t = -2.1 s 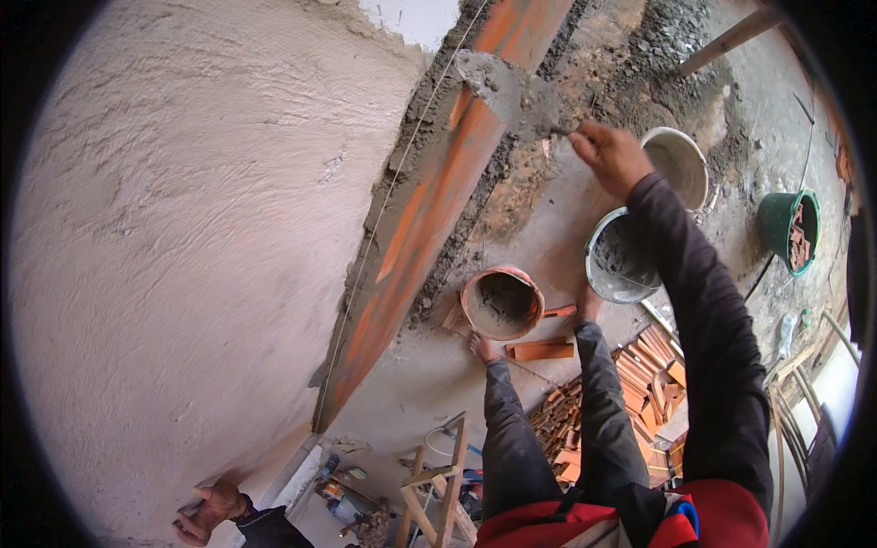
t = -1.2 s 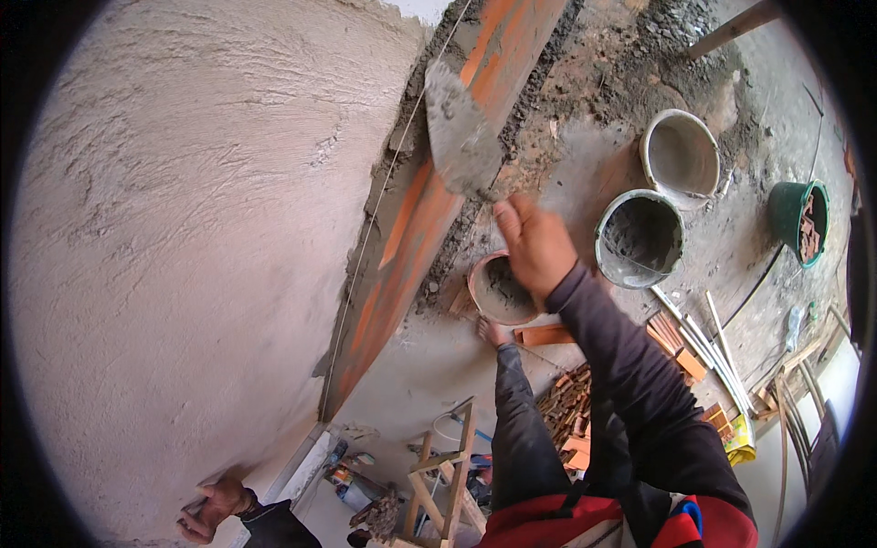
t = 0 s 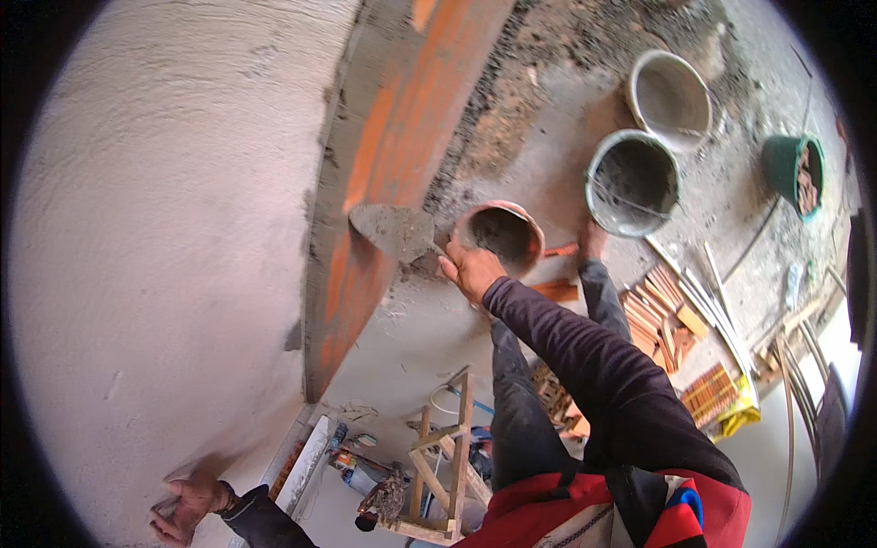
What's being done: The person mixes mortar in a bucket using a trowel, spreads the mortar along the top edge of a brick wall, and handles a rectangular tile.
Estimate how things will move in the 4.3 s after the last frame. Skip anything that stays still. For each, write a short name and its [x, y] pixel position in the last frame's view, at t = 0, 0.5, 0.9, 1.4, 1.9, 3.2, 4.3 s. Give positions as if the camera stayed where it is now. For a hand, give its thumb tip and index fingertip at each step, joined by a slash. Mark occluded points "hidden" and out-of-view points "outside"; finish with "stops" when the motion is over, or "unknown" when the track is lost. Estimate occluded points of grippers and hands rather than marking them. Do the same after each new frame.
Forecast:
mason's trowel with wooden handle: [404, 234] [610, 315] [599, 331] [694, 256] [653, 168] [458, 215] [676, 278]
rectangular terracotta tile: [554, 293] [554, 293] [554, 293] [542, 297] [534, 340] [410, 420] [401, 404]
red-orange mortar-stained bucket: [500, 238] [500, 238] [500, 238] [500, 238] [500, 238] [493, 249] [633, 281]
left hand: [164, 468]/[153, 504] [176, 504]/[163, 509] [522, 348]/[510, 337] [532, 275]/[540, 291] [525, 330]/[530, 328] [399, 412]/[414, 410] [388, 396]/[406, 390]
right hand: [443, 257]/[454, 253] [600, 335]/[599, 334] [583, 354]/[583, 353] [663, 308]/[669, 295] [670, 217]/[668, 204] [453, 231]/[455, 228] [664, 316]/[663, 307]

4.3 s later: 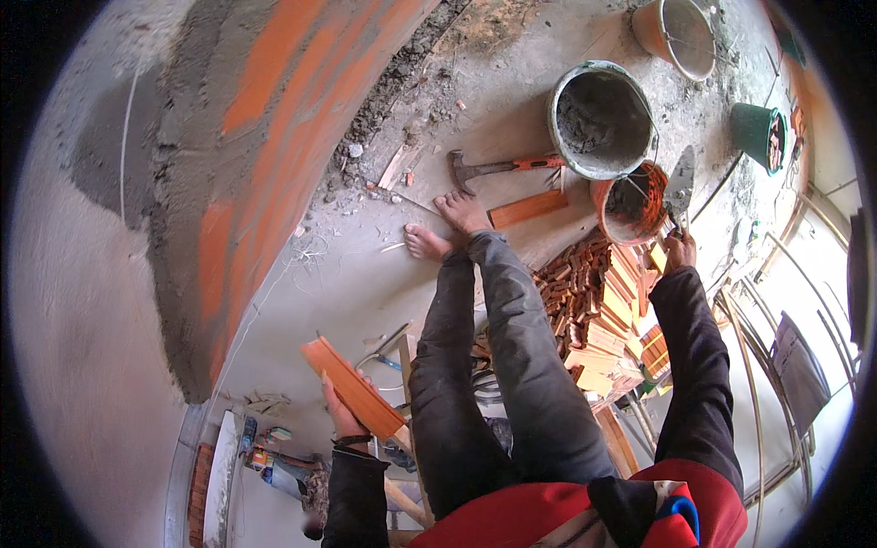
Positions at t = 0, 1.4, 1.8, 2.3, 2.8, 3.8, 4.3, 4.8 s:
mason's trowel with wooden handle: [678, 199] [588, 122] [691, 90] [647, 54] outside [556, 42] [530, 51] [568, 47]
rectangular terracotta tile: [352, 388] [340, 242] [349, 247] [348, 243] [349, 240] [346, 245] [346, 241] [351, 235]
red-orange mortar-stained bucket: [632, 201] [594, 236] stops
dark green bucket of mortar: [602, 121] [602, 121] [606, 118] [553, 87] [521, 79] [528, 71] stops
left hand: [323, 378]/[348, 364] [314, 232]/[336, 212] [331, 231]/[351, 222] [330, 228]/[350, 216] [329, 227]/[347, 214] [328, 235]/[347, 223] [328, 229]/[348, 216] [330, 226]/[351, 215]
right hand: [667, 240]/[665, 230] [603, 148]/[598, 137] [682, 108]/[679, 113] [628, 77]/[627, 77] [550, 22]/[554, 22] [573, 66]/[591, 62] [550, 81]/[564, 81] [562, 84]/[574, 84]

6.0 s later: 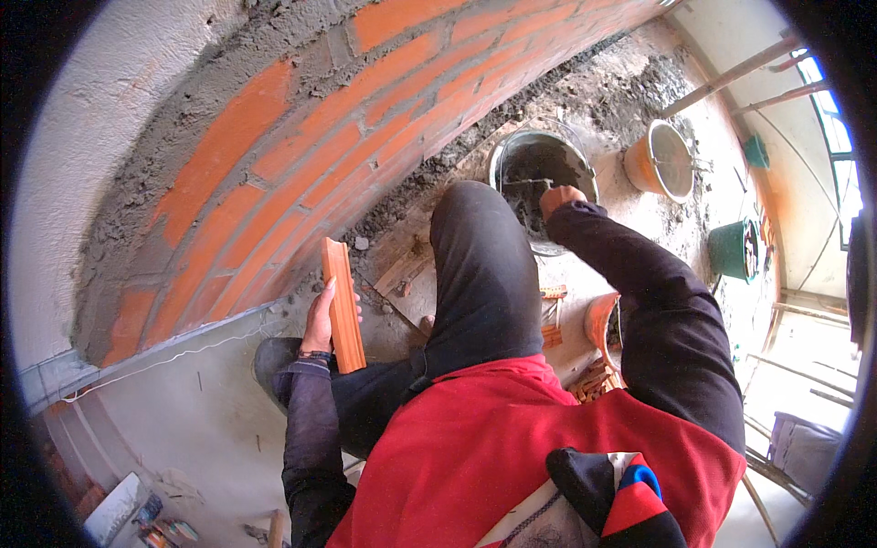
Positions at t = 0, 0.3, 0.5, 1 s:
mason's trowel with wooden handle: [528, 189] [559, 173] [549, 183] [544, 216]
rectangular terracotta tile: [343, 306] [340, 304] [334, 300] [323, 301]
left hand: [328, 280]/[351, 282] [326, 287]/[348, 279] [317, 289]/[336, 274] [299, 298]/[321, 269]
right hand: [555, 205]/[560, 207] [585, 192]/[588, 193] [574, 202]/[576, 201] [575, 236]/[577, 229]

